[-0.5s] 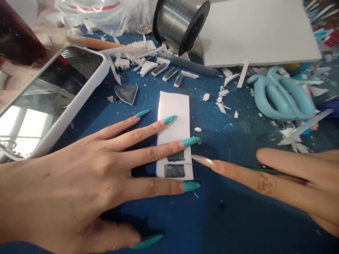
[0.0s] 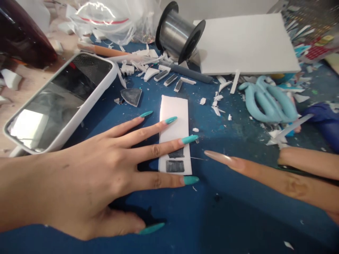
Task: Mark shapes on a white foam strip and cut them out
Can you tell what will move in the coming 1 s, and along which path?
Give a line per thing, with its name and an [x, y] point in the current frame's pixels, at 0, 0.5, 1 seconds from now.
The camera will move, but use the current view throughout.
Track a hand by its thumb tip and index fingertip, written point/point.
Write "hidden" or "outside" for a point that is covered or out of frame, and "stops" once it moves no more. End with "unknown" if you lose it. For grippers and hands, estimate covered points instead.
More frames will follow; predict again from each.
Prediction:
green-handled craft knife: hidden [249, 165] [240, 164]

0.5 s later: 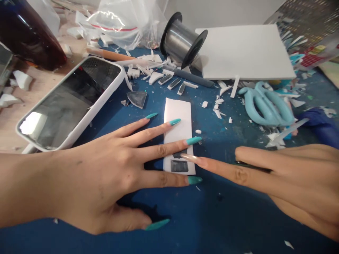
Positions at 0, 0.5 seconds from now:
green-handled craft knife: [251, 167] [243, 165]
right hand: [245, 175]/[204, 161] [256, 170]/[200, 160]

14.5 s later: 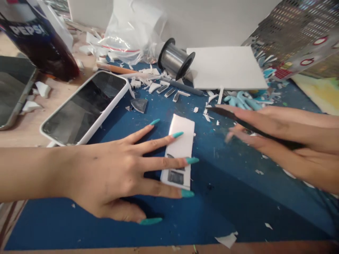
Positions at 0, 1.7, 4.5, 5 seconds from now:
white foam strip with dark marked shapes: [179, 150] [163, 146] hidden hidden
left hand: [145, 215]/[182, 193] [166, 156]/[178, 117] unknown

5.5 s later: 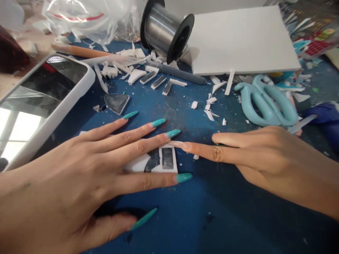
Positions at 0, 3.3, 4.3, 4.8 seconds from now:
right hand: [235, 147]/[181, 148] [253, 162]/[194, 157] [238, 165]/[182, 160] [237, 165]/[183, 160]

